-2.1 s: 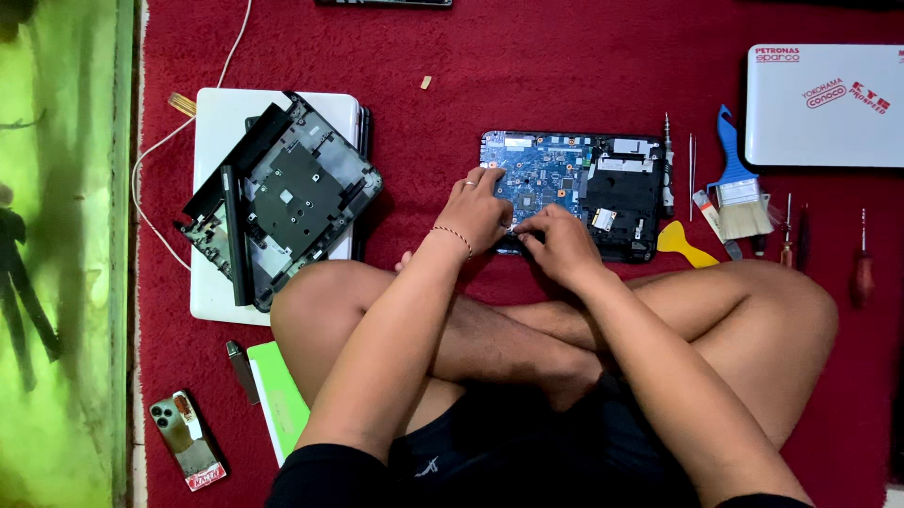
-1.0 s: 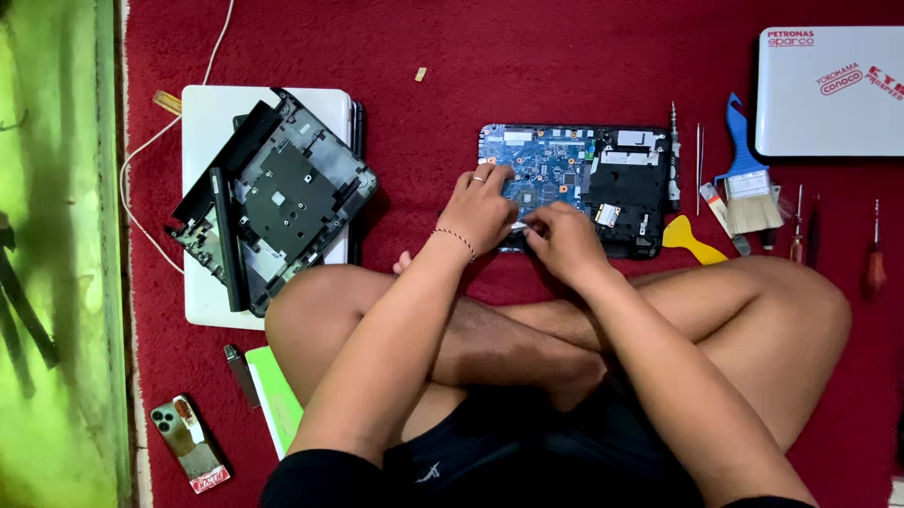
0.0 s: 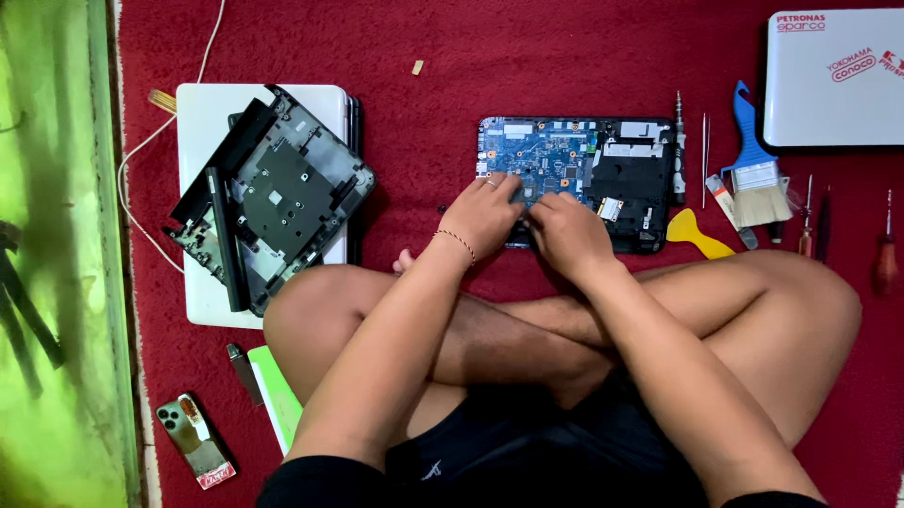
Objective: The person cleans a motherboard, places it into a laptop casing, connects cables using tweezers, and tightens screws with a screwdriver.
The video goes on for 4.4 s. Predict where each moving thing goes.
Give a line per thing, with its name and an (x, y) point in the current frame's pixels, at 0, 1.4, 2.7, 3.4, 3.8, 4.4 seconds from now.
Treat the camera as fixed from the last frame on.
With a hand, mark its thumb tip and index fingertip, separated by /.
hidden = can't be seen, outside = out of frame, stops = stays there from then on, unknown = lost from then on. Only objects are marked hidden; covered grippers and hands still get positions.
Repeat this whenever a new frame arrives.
metal tweezers: (705, 161) (705, 161) (705, 161) (677, 150) (519, 227) (522, 229)
right hand: (535, 225)/(536, 225) (521, 230)/(531, 222) (661, 157)/(659, 144) (697, 146)/(698, 144) (537, 230)/(529, 223) (534, 232)/(527, 225)

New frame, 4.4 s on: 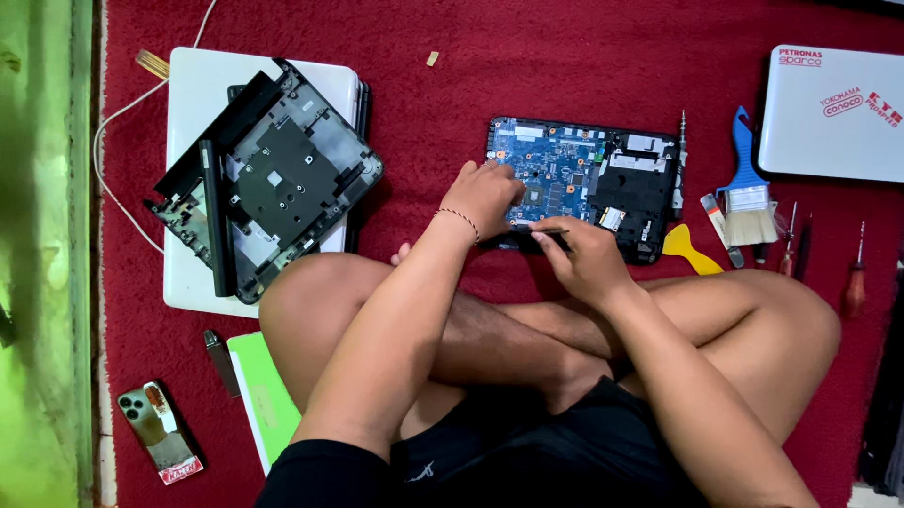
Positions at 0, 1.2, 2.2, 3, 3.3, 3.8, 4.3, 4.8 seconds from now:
metal tweezers: (547, 231) (530, 247) (520, 210) (741, 125) (742, 165) stops
silver and black precision screwdriver: (679, 167) (679, 167) (679, 167) (679, 167) (693, 149) (717, 147) (763, 146) (757, 145)
left hand: (507, 227)/(514, 205) (476, 236)/(466, 218) (472, 218)/(464, 217) (436, 204)/(421, 201) (411, 218)/(416, 197) (424, 230)/(429, 210) (428, 220)/(432, 211) (443, 218)/(443, 213)
right hand: (538, 236)/(533, 228) (509, 248)/(513, 226) (497, 227)/(506, 210) (695, 151)/(708, 141) (679, 154)/(682, 161) (691, 142)/(692, 160) (736, 135)/(733, 137) (725, 139)/(724, 138)

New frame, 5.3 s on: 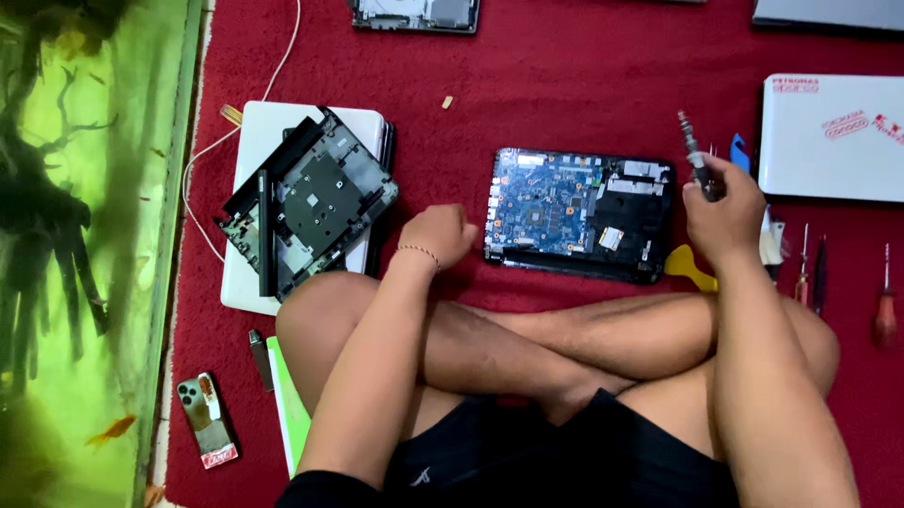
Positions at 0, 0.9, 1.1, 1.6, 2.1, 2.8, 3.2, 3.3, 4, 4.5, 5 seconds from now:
silver and black precision screwdriver: (698, 162) (607, 231) (606, 230) (604, 233) (600, 235) (599, 237) (598, 239) (597, 239) (558, 230) (511, 247) (509, 247)
left hand: (463, 231)/(459, 235) (520, 228)/(528, 231) (522, 225)/(532, 235) (528, 220)/(542, 230) (526, 224)/(538, 229) (522, 225)/(530, 224) (528, 237)/(533, 236) (526, 236)/(533, 234) (476, 226)/(480, 229) (472, 241)/(471, 240) (473, 247)/(472, 243)
right hand: (696, 186)/(705, 157) (628, 229)/(648, 223) (621, 230)/(642, 222) (614, 233)/(634, 229) (614, 233)/(635, 227) (611, 239)/(630, 233) (611, 239)/(630, 232) (611, 238)/(629, 230) (563, 234)/(590, 221) (514, 250)/(522, 243) (511, 249)/(518, 243)

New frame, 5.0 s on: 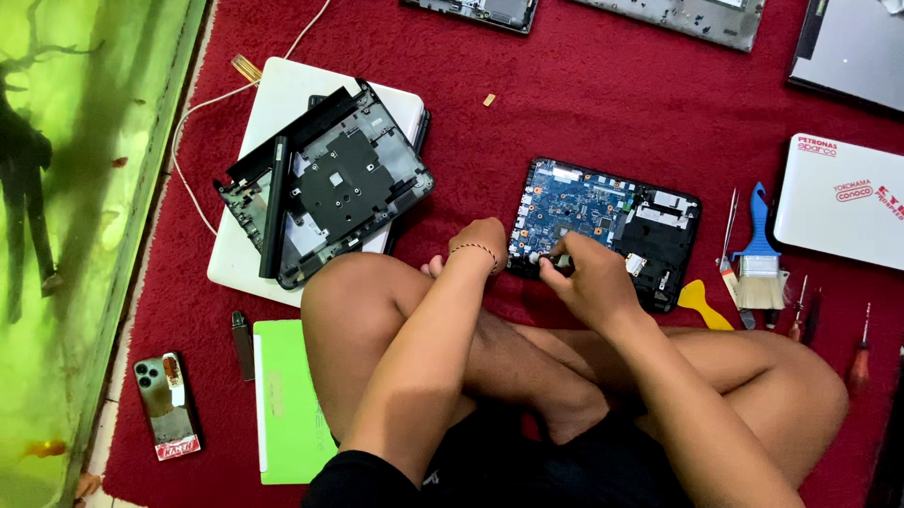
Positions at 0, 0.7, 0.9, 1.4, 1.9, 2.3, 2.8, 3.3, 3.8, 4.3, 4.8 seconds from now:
silver and black precision screwdriver: (545, 260) (523, 267) (516, 267) (513, 254) (515, 252) (512, 255) (517, 252) stops
left hand: (496, 253)/(492, 247) (491, 255)/(488, 253) (491, 252)/(490, 251) (518, 291)/(510, 242) (522, 284)/(502, 252) (503, 271)/(513, 255) (513, 273)/(513, 262) (483, 257)/(482, 255) (470, 237)/(468, 239) (478, 236)/(482, 241) (486, 243)/(478, 243)
right hand: (545, 262)/(553, 256) (528, 265)/(546, 262) (523, 268)/(539, 258) (524, 254)/(536, 241) (525, 257)/(541, 250) (528, 257)/(536, 250) (540, 253)/(545, 245) (525, 253)/(543, 244) (520, 254)/(538, 247) (518, 256)/(530, 246) (515, 263)/(532, 243)

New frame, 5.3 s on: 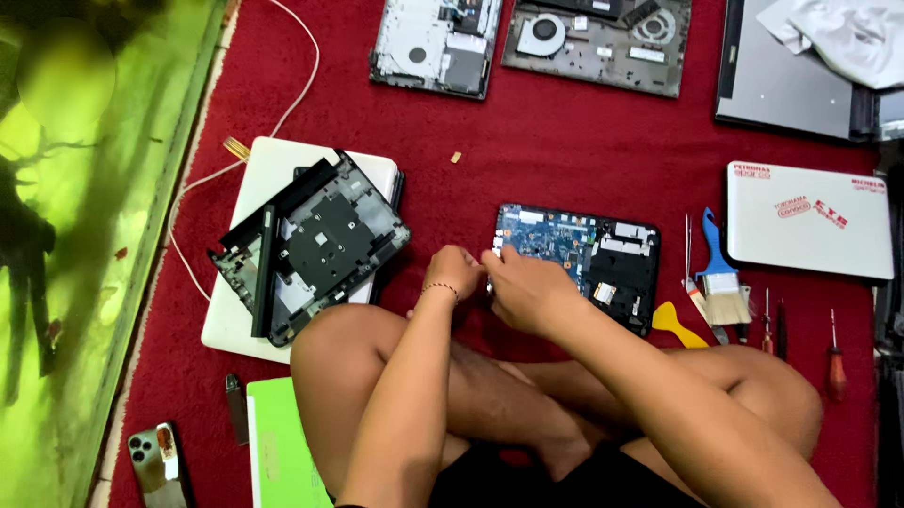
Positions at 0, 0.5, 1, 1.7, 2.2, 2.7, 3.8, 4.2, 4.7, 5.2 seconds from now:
silver and black precision screwdriver: (490, 286) (488, 287) (483, 287) (489, 290) (599, 282) (596, 274) (588, 282) (588, 279) (654, 244) (621, 201)
left hand: (481, 270)/(478, 276) (480, 263)/(480, 264) (489, 266)/(489, 268) (486, 266)/(486, 269) (509, 264)/(506, 266) (521, 264)/(526, 260) (522, 277)/(524, 272) (522, 272)/(526, 269) (537, 240)/(529, 227) (561, 249)/(560, 211)
right hand: (493, 299)/(499, 276) (487, 292)/(504, 283) (484, 282)/(502, 279) (502, 292)/(500, 283) (600, 294)/(611, 284) (609, 274)/(623, 270) (597, 282)/(611, 273) (598, 283)/(612, 274) (675, 241)/(684, 238) (625, 201)/(635, 193)

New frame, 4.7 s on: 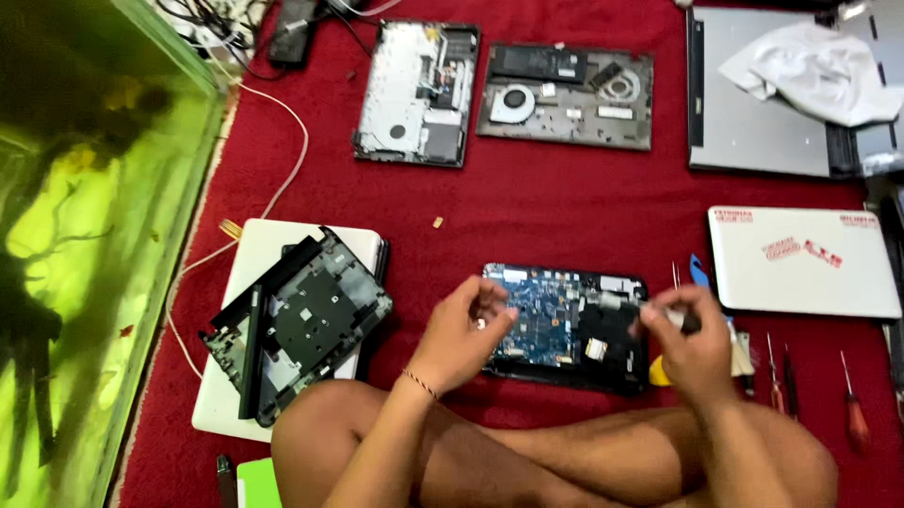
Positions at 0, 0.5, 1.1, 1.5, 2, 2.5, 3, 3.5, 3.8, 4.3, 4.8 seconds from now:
silver and black precision screwdriver: (633, 306) (599, 260) (593, 263) (584, 263) (570, 263) (569, 262) (570, 264) (571, 262) (574, 254) stops
left hand: (510, 313)/(502, 298) (546, 309)/(543, 270) (557, 318)/(559, 275) (555, 318)/(559, 276) (555, 318)/(559, 278) (555, 318)/(555, 271) (554, 318)/(558, 277) (555, 318)/(554, 272) (555, 318)/(553, 272) (556, 320)/(552, 273) (556, 319)/(545, 271)
right hand: (652, 303)/(661, 298) (602, 260)/(612, 251) (596, 262)/(602, 257) (587, 264)/(594, 259) (573, 255)/(590, 249) (569, 249)/(593, 249) (572, 246)/(594, 249) (573, 244)/(597, 245) (564, 246)/(591, 239) (566, 255)/(586, 244) (574, 267)/(584, 250)

